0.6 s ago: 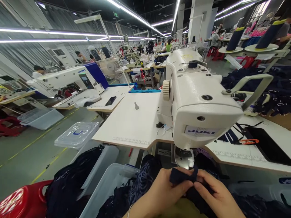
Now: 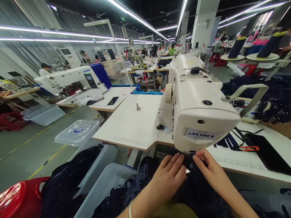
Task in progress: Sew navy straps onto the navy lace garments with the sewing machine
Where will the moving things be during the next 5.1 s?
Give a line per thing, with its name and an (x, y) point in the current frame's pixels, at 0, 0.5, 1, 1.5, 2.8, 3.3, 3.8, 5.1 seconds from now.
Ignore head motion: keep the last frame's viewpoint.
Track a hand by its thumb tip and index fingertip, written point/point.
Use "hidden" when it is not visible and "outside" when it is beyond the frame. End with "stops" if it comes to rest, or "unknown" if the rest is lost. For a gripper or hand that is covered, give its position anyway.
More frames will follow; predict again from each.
navy lace garment: (189, 185) (192, 187) (193, 186) (193, 187) (192, 187) (181, 181) (192, 187) (192, 181)
left hand: (184, 175)/(184, 168) (184, 175)/(186, 162) (185, 174)/(186, 160) (185, 174)/(186, 160) (183, 170)/(183, 168) (151, 157)/(156, 151) (181, 176)/(188, 165) (175, 169)/(184, 158)
right hand: (194, 157)/(196, 159) (193, 156)/(187, 155) (193, 155)/(190, 158) (193, 155)/(192, 160) (199, 171)/(197, 170) (188, 157)/(190, 161) (192, 153)/(195, 157) (210, 140)/(208, 142)

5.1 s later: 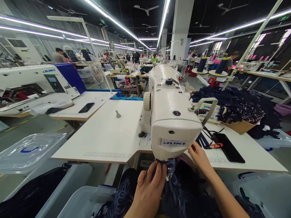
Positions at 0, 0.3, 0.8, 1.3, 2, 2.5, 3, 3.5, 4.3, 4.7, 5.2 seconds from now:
navy lace garment: (173, 191) (175, 188) (172, 193) (176, 199) (175, 199) (174, 197) (178, 194) (178, 194) (180, 192) (183, 192) (184, 191)
navy strap with slider: hidden (200, 137) (202, 140) (197, 146) (194, 153) (200, 153) (200, 156) (200, 157) (199, 159) (197, 158) (197, 158)
left hand: (157, 181)/(165, 167) (159, 181)/(168, 168) (156, 185)/(162, 180) (175, 187)/(168, 177) (168, 188)/(173, 178) (163, 190)/(170, 181) (168, 187)/(172, 178) (170, 181)/(173, 175) (173, 185)/(174, 172) (174, 182)/(172, 169) (175, 179)/(172, 168)
right hand: (188, 144)/(186, 146) (199, 137)/(200, 136) (199, 137)/(202, 141) (177, 154)/(177, 157) (172, 158)/(175, 164) (172, 160)/(176, 167) (171, 161)/(180, 169) (174, 161)/(178, 168) (172, 159)/(174, 165) (171, 155)/(168, 157) (170, 151)/(169, 156)

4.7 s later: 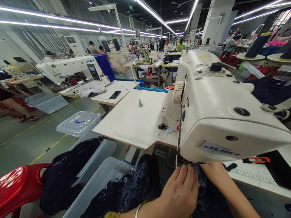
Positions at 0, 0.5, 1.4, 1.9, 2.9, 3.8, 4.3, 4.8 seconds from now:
navy lace garment: (207, 197) (208, 197) (150, 184) (202, 184) (207, 192) (191, 178) (175, 176) (173, 181)
navy strap with slider: (231, 167) (229, 166) hidden hidden (227, 166) (227, 167) (234, 171) (249, 181)
left hand: (197, 184)/(196, 169) (199, 181)/(196, 169) (191, 175)/(188, 172) (199, 185)/(194, 169) (202, 181)/(196, 167) (181, 174)/(174, 167) (140, 166)/(136, 169) unknown

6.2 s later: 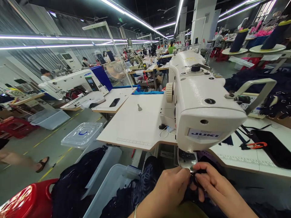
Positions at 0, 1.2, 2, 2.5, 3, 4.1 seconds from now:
navy lace garment: (191, 197) (195, 197) (193, 195) (195, 195) (192, 191) (200, 183)
navy strap with slider: (195, 177) (201, 173) (214, 180) (216, 180) (197, 162) hidden
left hand: (186, 176)/(189, 184) (194, 183)/(186, 180) (195, 180)/(192, 184) (193, 184)/(194, 181) (189, 173)/(183, 171) (191, 170)/(192, 159)
right hand: (195, 175)/(189, 178) (197, 172)/(196, 169) (199, 178)/(200, 183) (201, 179)/(201, 182) (192, 168)/(190, 165) (192, 145)/(189, 147)

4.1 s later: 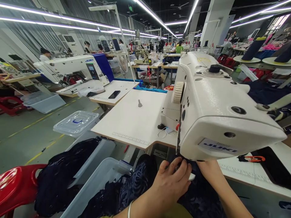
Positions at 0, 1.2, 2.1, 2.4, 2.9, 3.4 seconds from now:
navy lace garment: (196, 193) (197, 195) (191, 199) (191, 200) (194, 205) (194, 199)
navy strap with slider: hidden (197, 163) (209, 180) (213, 185) (207, 179) (196, 163)
left hand: (189, 178)/(191, 166) (183, 180)/(194, 177) (189, 177)/(190, 175) (189, 178)/(193, 179) (191, 191)/(188, 184) (185, 185)/(192, 179)
right hand: (192, 151)/(188, 153) (196, 165)/(200, 174) (200, 184)/(199, 185) (201, 187)/(199, 189) (196, 182)/(195, 181) (193, 165)/(195, 167)

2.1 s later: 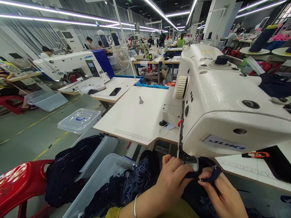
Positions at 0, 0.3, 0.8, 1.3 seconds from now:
navy lace garment: (193, 194) (193, 195) (196, 200) (196, 193)
navy strap with slider: (212, 176) (216, 180) (210, 175) (198, 159)
left hand: (192, 172)/(192, 171) (191, 174)/(195, 175) (193, 186)/(190, 179) (187, 180)/(194, 175)
right hand: (202, 180)/(201, 181) (203, 183)/(201, 184) (198, 177)/(197, 176) (195, 161)/(197, 163)

